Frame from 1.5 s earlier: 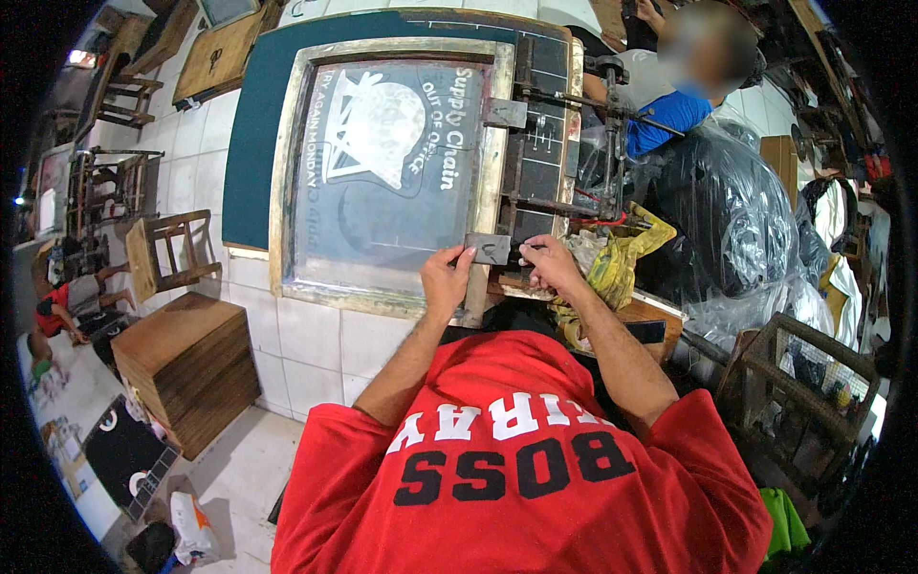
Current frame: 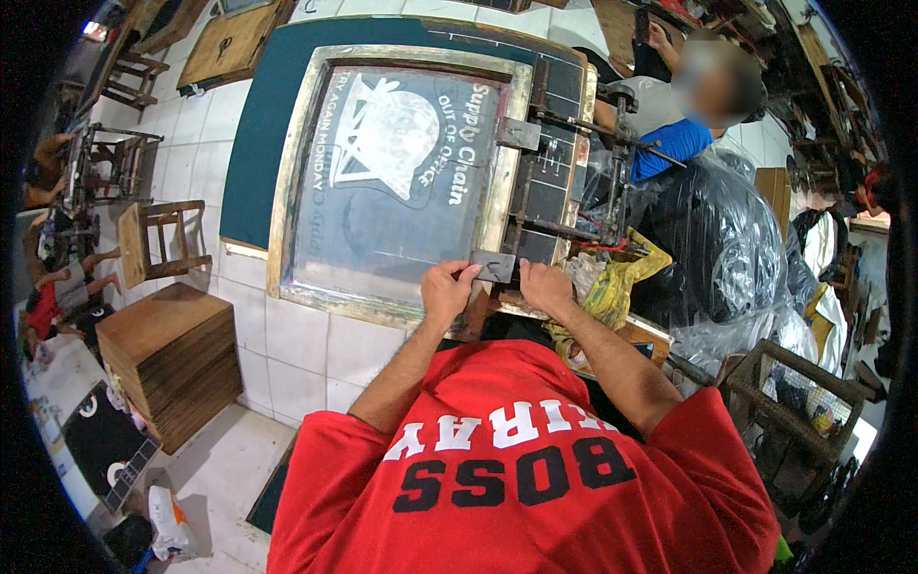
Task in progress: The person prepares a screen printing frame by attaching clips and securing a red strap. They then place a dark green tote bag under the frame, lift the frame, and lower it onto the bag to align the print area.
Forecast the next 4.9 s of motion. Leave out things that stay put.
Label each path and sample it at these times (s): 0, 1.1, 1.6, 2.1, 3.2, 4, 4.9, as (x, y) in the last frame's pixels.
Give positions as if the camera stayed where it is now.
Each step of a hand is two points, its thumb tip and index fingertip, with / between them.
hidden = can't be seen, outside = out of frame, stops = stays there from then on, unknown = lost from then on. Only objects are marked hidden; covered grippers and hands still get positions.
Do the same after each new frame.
wooden screen printing frame: (399, 178) (399, 179) (402, 183) (393, 182) (366, 164) (383, 177) (367, 172)
stained yellow rag: (614, 287) (614, 287) (614, 287) (614, 299) (656, 306) (578, 310) (563, 303)
left hand: (476, 266)/(466, 266) (486, 274)/(466, 240) (294, 240)/(269, 238) (256, 271)/(263, 280) (203, 286)/(214, 288) (204, 289)/(219, 285) (191, 304)/(206, 307)
right hand: (522, 262)/(535, 283) (536, 267)/(545, 283) (562, 283)/(574, 276) (639, 305)/(642, 305) (714, 303)/(697, 299) (557, 300)/(564, 257) (525, 285)/(528, 268)

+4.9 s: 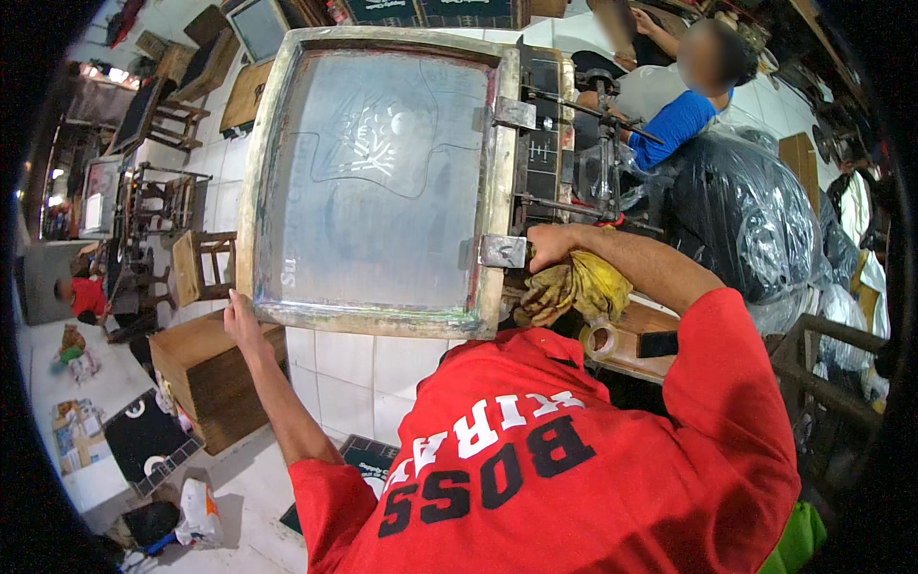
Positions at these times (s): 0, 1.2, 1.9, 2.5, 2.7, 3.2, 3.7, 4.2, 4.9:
stained yellow rag: (577, 287) (576, 288) (620, 186) (655, 53) (615, 117) (614, 131) stops
left hand: (231, 289)/(245, 295) (219, 292)/(231, 305) (211, 298)/(226, 307) (206, 301)/(221, 310) (206, 303)/(221, 314) (205, 306)/(219, 318) (201, 305)/(218, 318) (201, 303)/(220, 317) (182, 291)/(196, 307)
right hand: (534, 269)/(538, 254) (543, 268)/(547, 250) (638, 138)/(623, 121) (668, 78)/(671, 57) (602, 160)/(608, 145) (545, 107)/(539, 123) (538, 108)/(533, 123) (538, 111)/(532, 134) (546, 103)/(543, 129)

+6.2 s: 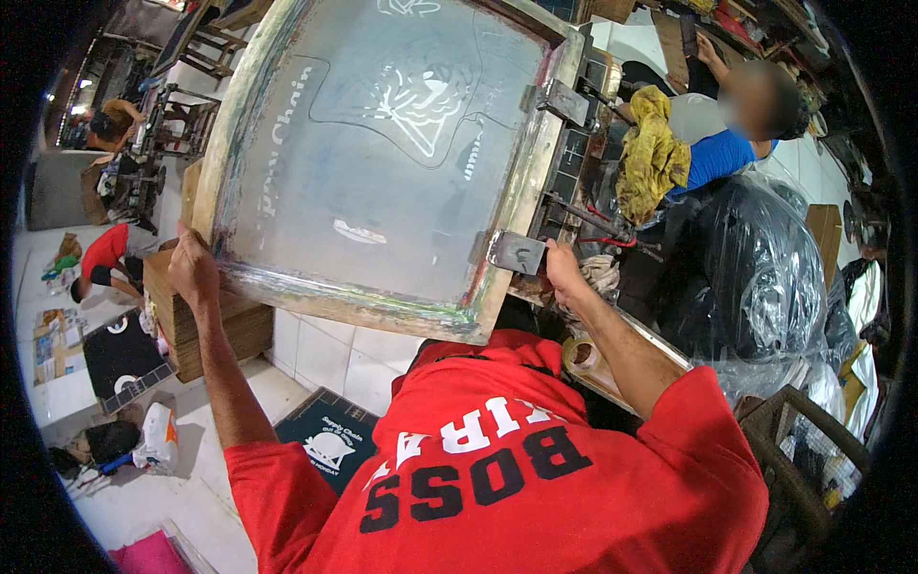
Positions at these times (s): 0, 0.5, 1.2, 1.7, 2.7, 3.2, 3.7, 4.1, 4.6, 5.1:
wooden screen printing frame: (384, 155) (381, 150) (377, 143) (369, 140) (361, 135) (373, 139) (376, 125) (368, 140) (377, 135) (381, 137)
metal frame clip: (562, 102) (562, 102) (562, 102) (567, 108) (569, 102) (569, 102) (565, 106) (568, 114) (546, 117) (546, 117)
left hand: (182, 223)/(203, 243) (160, 233)/(183, 248) (162, 237)/(171, 240) (148, 254)/(163, 254) (164, 231)/(182, 243) (162, 233)/(183, 242) (145, 240)/(166, 247) (149, 266)/(158, 264) (157, 244)/(171, 244) (161, 240)/(173, 241)
right hand: (546, 238)/(538, 260) (554, 238)/(549, 263) (604, 153)/(595, 165) (597, 105)/(585, 128) (556, 239)/(556, 255) (546, 237)/(541, 252) (596, 105)/(585, 112) (601, 111)/(583, 132) (616, 154)/(600, 161) (552, 241)/(550, 263)

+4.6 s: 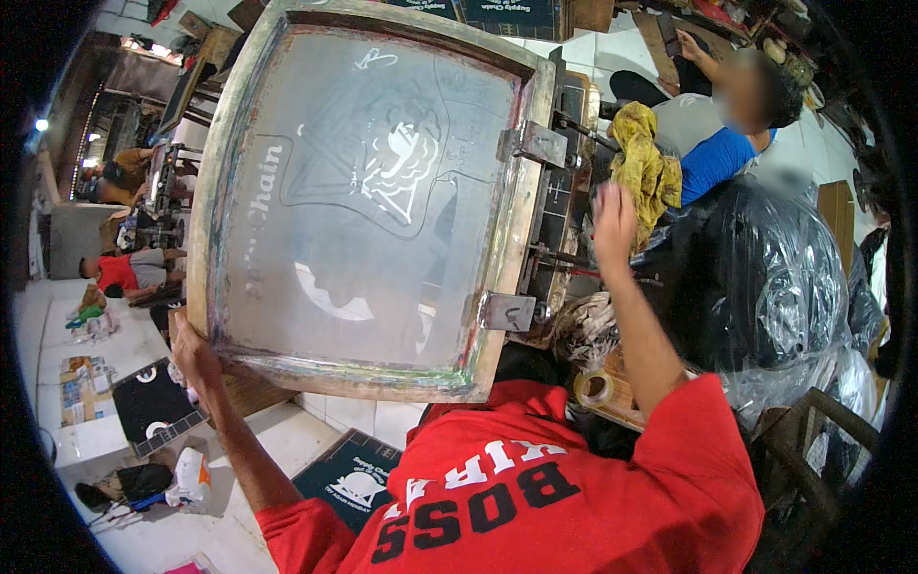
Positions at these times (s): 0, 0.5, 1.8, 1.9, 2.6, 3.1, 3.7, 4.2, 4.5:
wooden screen printing frame: (367, 198) (370, 202) (440, 214) (441, 214) (440, 210) (437, 211) (425, 207) (432, 207) (433, 210)
stained yellow rag: (645, 169) (645, 169) (645, 169) (645, 169) (645, 169) (645, 169) (667, 174) (728, 323) (729, 388)
metal frame clip: (508, 311) (511, 309) (491, 291) stops
left hand: (176, 317)/(189, 315) (179, 316)/(190, 313) (339, 273)/(320, 264) (339, 273)/(320, 264) (337, 276)/(320, 265) (314, 303)/(302, 306) (325, 307)/(312, 305) (345, 266)/(334, 254) (333, 267)/(327, 250)
right hand: (601, 187)/(587, 196) (546, 284)/(549, 306) (443, 327)/(445, 307) (444, 329)/(448, 309) (443, 329)/(450, 311) (617, 320)/(629, 310) (725, 148)/(731, 143) (849, 283)/(866, 250) unknown

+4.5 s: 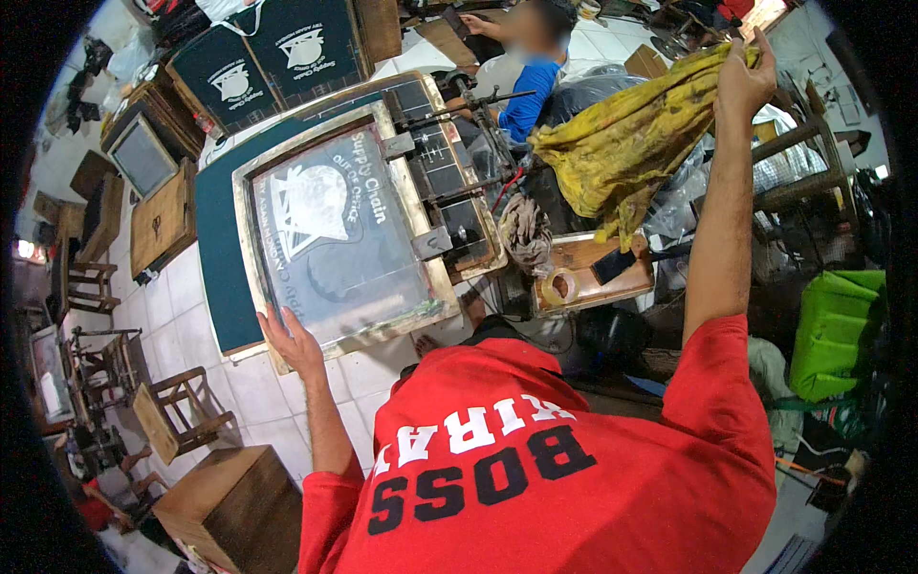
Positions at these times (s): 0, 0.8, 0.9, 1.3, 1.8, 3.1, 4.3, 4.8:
stained yellow rag: (631, 136) (656, 155) (668, 142) (643, 100) (481, 165) (467, 119) (462, 104) (462, 104)
red strap: (511, 181) (511, 181) (511, 181) (511, 181) (511, 181) (511, 181) (514, 181) (552, 113)
left hand: (286, 310)/(271, 304) (442, 230)/(427, 203) (514, 228)/(494, 179) (587, 252)/(593, 241) (497, 206)/(459, 194) (487, 170)/(467, 147) (460, 159)/(456, 154) (531, 172)/(531, 165)
right hand: (734, 37)/(753, 30) (769, 64)/(774, 43) (765, 54)/(768, 31) (655, 14)/outside (514, 126)/(515, 121) (466, 96)/(470, 83) (510, 168)/(517, 174) (576, 99)/(561, 100)

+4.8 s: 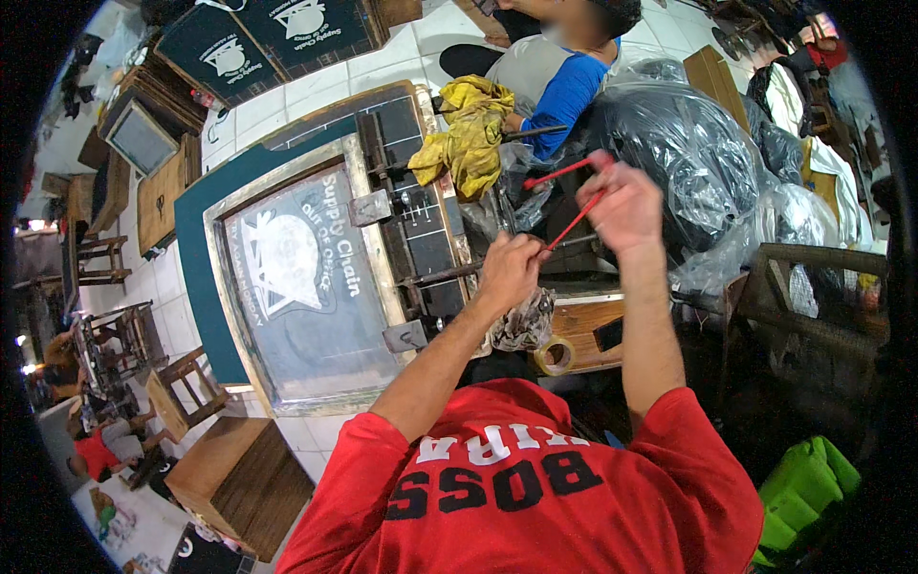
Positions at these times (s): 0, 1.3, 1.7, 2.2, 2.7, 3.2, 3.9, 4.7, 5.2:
red strap: (577, 208) (543, 295) (543, 285) (544, 283) (561, 292) (578, 300) (540, 245) (495, 242) (502, 225)
metal pliers: hidden (532, 269) (523, 273) (525, 276) (532, 260) (571, 282) (528, 235) (492, 203) (504, 169)
left hand: (538, 255)/(541, 242) (537, 232)/(540, 227) (535, 232)/(539, 234) (534, 236)/(538, 237) (546, 268)/(529, 237) (563, 258)/(530, 243) (516, 237)/(518, 233) (477, 169)/(482, 169) (505, 136)/(496, 130)
right hand: (618, 169)/(598, 166) (525, 301)/(511, 302) (509, 301)/(499, 301) (515, 306)/(507, 304) (499, 322)/(503, 309) (579, 317)/(583, 304) (532, 172)/(525, 194) (507, 174)/(498, 196) (501, 183)/(499, 195)

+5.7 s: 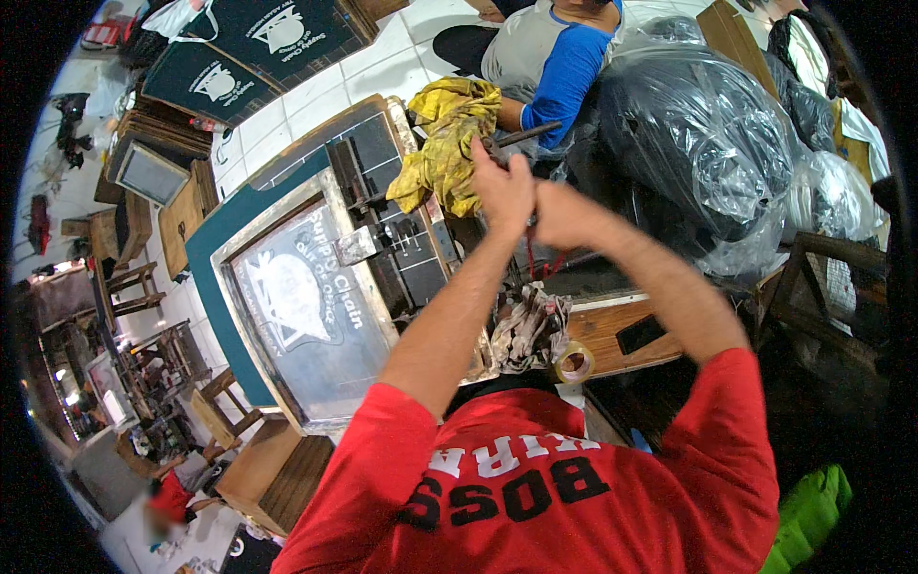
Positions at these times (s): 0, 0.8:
red strap: (536, 264) (577, 230)
metal pliers: (499, 161) (529, 132)
left hand: (511, 154)/(472, 137) (555, 306)/(564, 295)
right hand: (524, 223)/(516, 206) (544, 124)/(555, 122)

